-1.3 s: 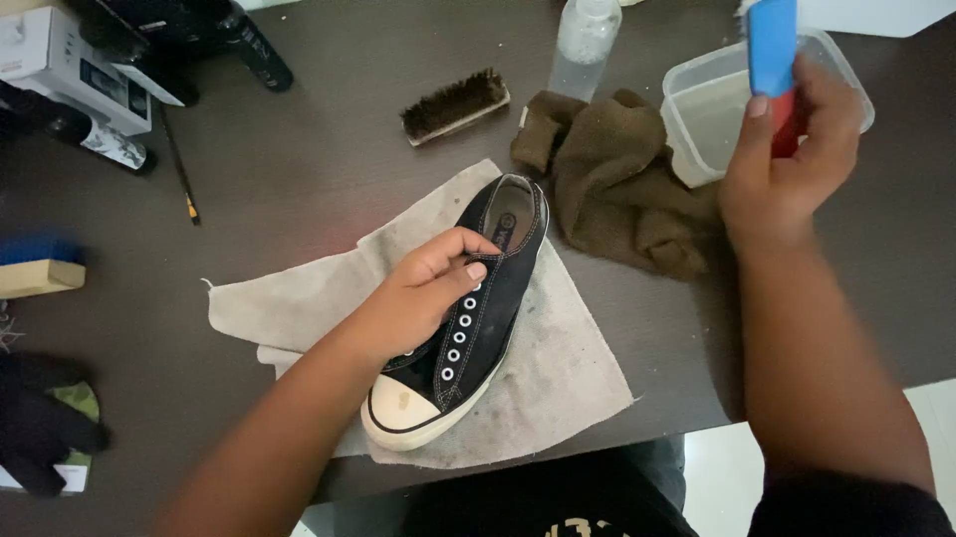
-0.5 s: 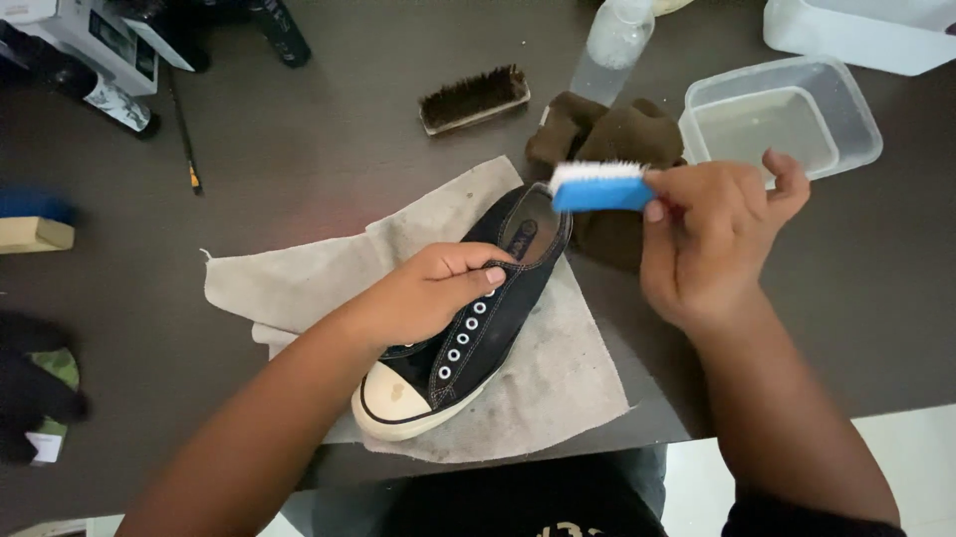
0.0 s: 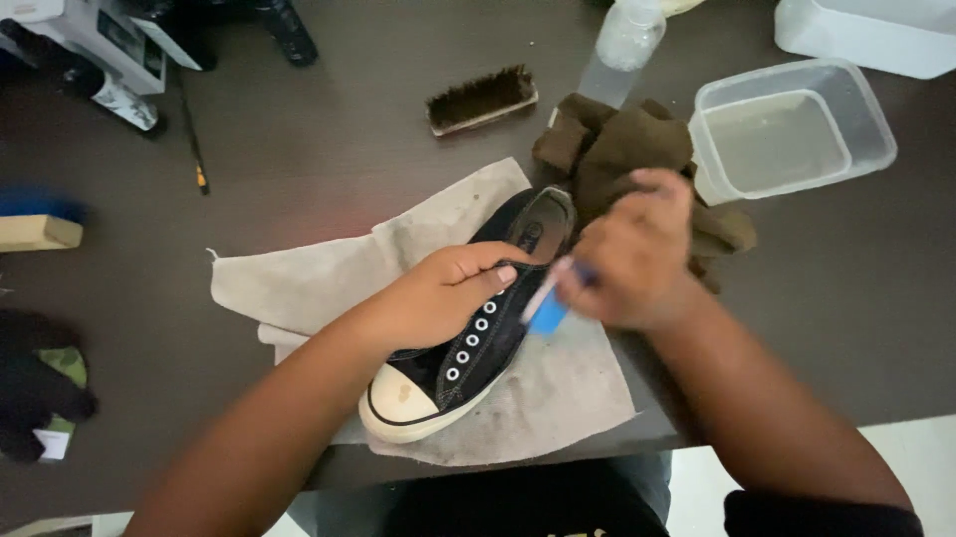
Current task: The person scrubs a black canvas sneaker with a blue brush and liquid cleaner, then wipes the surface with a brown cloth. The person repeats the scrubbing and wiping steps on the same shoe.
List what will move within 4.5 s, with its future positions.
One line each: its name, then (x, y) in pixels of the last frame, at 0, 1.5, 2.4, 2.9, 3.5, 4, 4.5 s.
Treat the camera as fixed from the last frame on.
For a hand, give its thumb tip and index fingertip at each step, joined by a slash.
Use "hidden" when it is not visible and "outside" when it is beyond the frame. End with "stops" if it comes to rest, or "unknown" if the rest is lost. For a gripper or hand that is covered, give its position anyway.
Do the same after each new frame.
blue scrub brush with red handle: (557, 300) (535, 288) (549, 269) (511, 340) (522, 328) (525, 326) (558, 247)
left hand: (506, 266)/(542, 270) (506, 270)/(537, 270) (496, 255)/(528, 278) (494, 270)/(523, 276) (494, 276)/(529, 265) (497, 272)/(531, 268) (494, 277)/(524, 261)
right hand: (556, 261)/(589, 264) (544, 238)/(578, 253) (568, 221)/(602, 247) (507, 294)/(538, 307) (526, 276)/(557, 286) (525, 270)/(555, 283) (581, 196)/(605, 220)

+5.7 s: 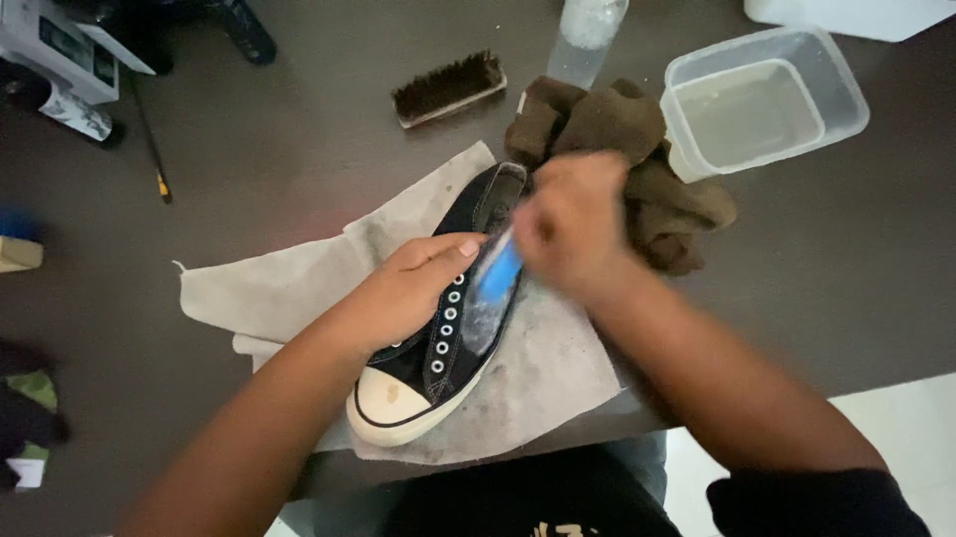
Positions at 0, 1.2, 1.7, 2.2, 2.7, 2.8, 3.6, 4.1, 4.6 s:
blue scrub brush with red handle: (508, 260) (497, 326) (522, 260) (518, 261) (485, 316) (524, 233) (499, 283) (481, 314) (506, 255)
left hand: (473, 242)/(504, 237) (472, 247)/(503, 247) (463, 241)/(496, 240) (458, 249)/(494, 252) (464, 258)/(492, 262) (458, 251)/(489, 259) (461, 248)/(494, 265) (463, 249)/(498, 263) (471, 237)/(493, 243)
right hand: (521, 201)/(546, 227) (492, 264)/(517, 284) (534, 197)/(562, 219) (532, 198)/(563, 224) (487, 267)/(505, 283) (535, 183)/(560, 203) (504, 217)/(520, 236) (479, 260)/(506, 275) (528, 194)/(551, 224)

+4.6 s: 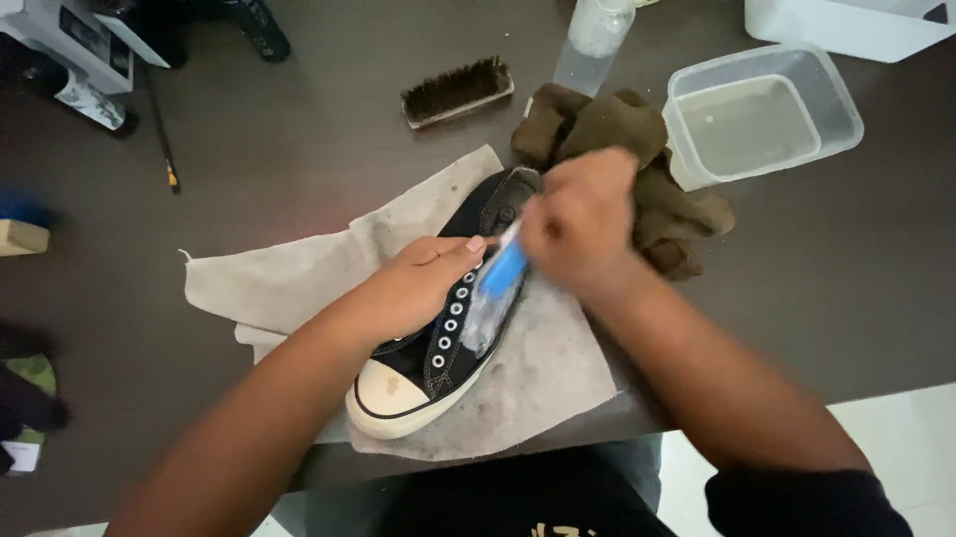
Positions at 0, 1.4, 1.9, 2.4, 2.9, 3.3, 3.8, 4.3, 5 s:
blue scrub brush with red handle: (512, 254) (534, 229) (510, 291) (504, 318) (540, 250) (500, 337) (513, 285) (520, 271) (476, 333)
left hand: (479, 235)/(499, 243) (489, 241)/(510, 237) (481, 260)/(515, 249) (475, 258)/(508, 253) (480, 258)/(514, 252) (467, 252)/(499, 251) (471, 246)/(500, 245) (466, 245)/(500, 247) (465, 241)/(497, 245)
right hand: (536, 195)/(557, 225) (554, 177)/(578, 200) (515, 238)/(539, 262) (505, 263)/(537, 274) (561, 198)/(583, 221) (497, 275)/(526, 289) (523, 228)/(546, 249) (538, 213)/(561, 237) (501, 233)/(532, 256)

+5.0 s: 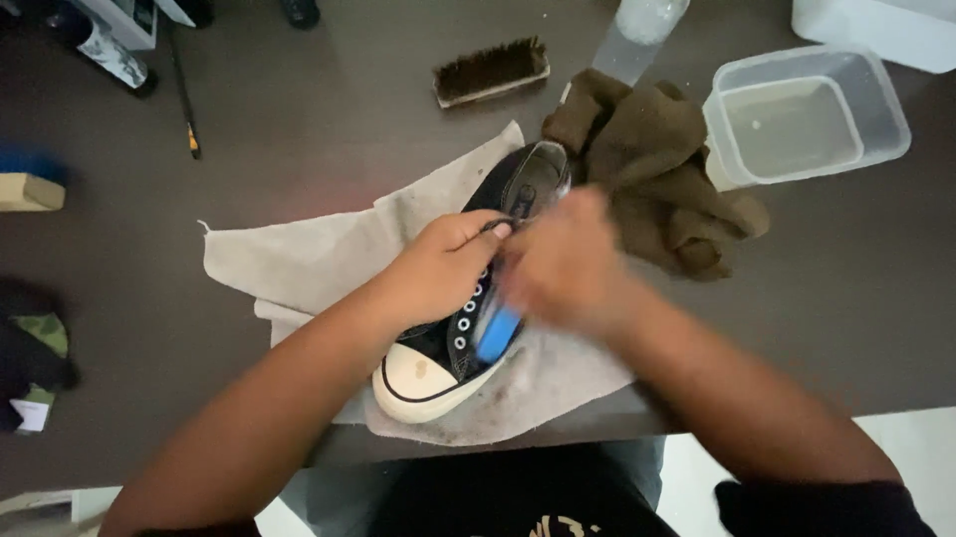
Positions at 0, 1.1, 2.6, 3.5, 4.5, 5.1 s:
blue scrub brush with red handle: (502, 321) (532, 263) (521, 272) (504, 296) (558, 231) (562, 229)
right hand: (535, 221)/(565, 246) (542, 203)/(572, 231) (554, 207)/(573, 231) (509, 235)/(529, 266) (579, 171)/(608, 210) (585, 174)/(612, 209)

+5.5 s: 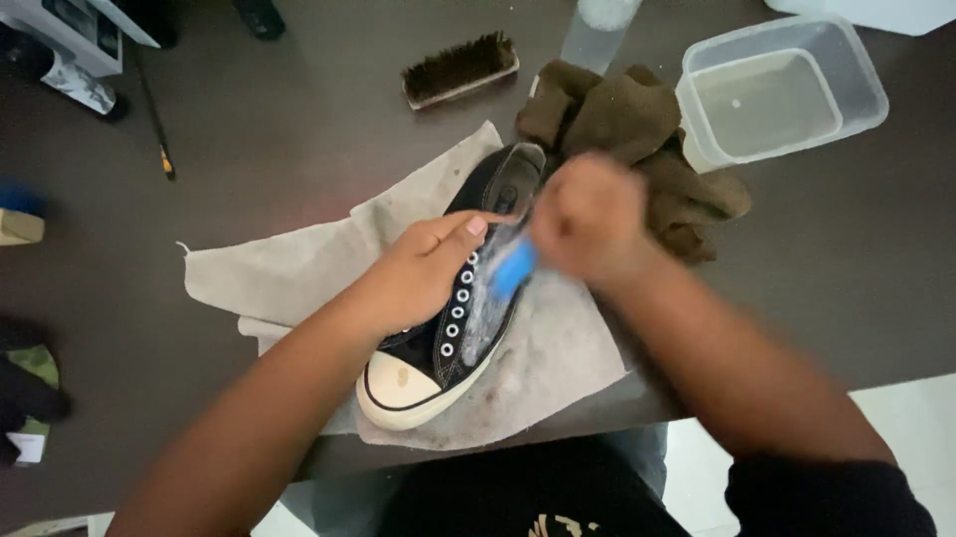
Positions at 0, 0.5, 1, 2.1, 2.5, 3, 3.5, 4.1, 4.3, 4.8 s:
blue scrub brush with red handle: (520, 257) (531, 251) (490, 332) (479, 337) (511, 291) (497, 329) (539, 240) (537, 245) (515, 293) (492, 303)
left hand: (483, 220)/(516, 219) (476, 223)/(508, 230) (476, 227)/(508, 229) (475, 227)/(507, 236) (478, 226)/(509, 233) (473, 228)/(505, 233) (467, 231)/(495, 233) (473, 225)/(508, 234) (461, 237)/(490, 246) (468, 229)/(501, 252)
right hand: (543, 192)/(571, 225) (544, 188)/(567, 216) (489, 281)/(510, 307) (466, 297)/(506, 315) (502, 247)/(532, 263) (491, 281)/(513, 296) (548, 185)/(581, 215) (548, 189)/(573, 215) (511, 242)/(535, 262) (481, 252)/(520, 278)

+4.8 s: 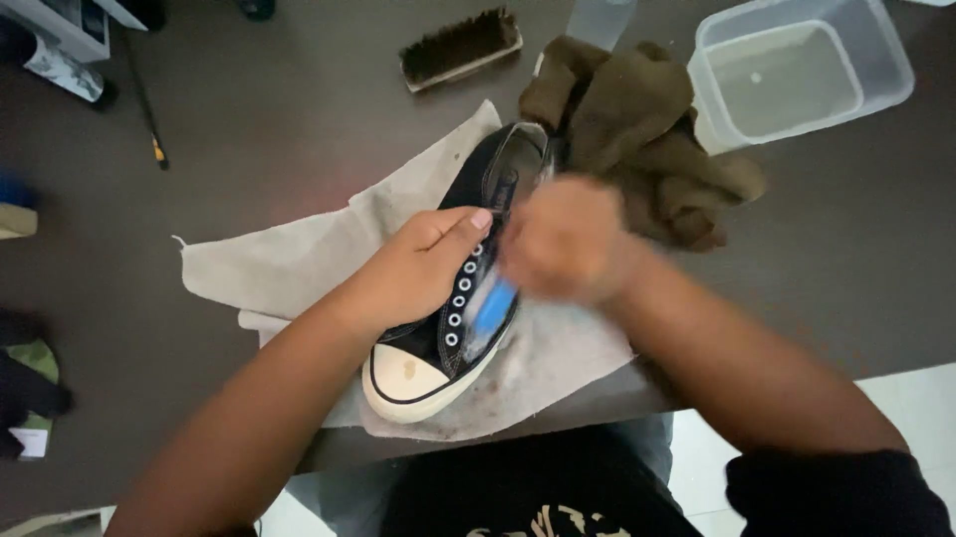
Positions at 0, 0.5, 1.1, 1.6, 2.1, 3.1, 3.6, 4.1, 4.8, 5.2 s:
blue scrub brush with red handle: (500, 292) (542, 216) (546, 209) (518, 270) (481, 336) (446, 96) (410, 143) (418, 143) stops
black canvas sneaker with white toe cap: (463, 283) (467, 284) (469, 286) (468, 282) (466, 286) (456, 301) (455, 299) (457, 287) stops
brown cloth: (636, 134) (636, 134) (636, 134) (636, 134) (636, 134) (636, 134) (636, 134) (636, 134) (654, 158) (599, 211)
left hand: (474, 215)/(509, 238) (476, 218)/(509, 242) (484, 216)/(517, 216) (476, 216)/(511, 228) (481, 206)/(516, 230) (488, 221)/(449, 255) (488, 219)/(462, 257) (480, 217)/(466, 256) (470, 223)/(495, 218) (482, 224)/(508, 222)
right hand: (489, 239)/(529, 266) (559, 154)/(587, 192) (565, 153)/(594, 187) (509, 230)/(542, 249) (466, 284)/(508, 302) (465, 98)/(457, 89) (444, 129)/(436, 133) (602, 101)/(594, 42) (610, 202)/(636, 111) (565, 173)/(558, 85)

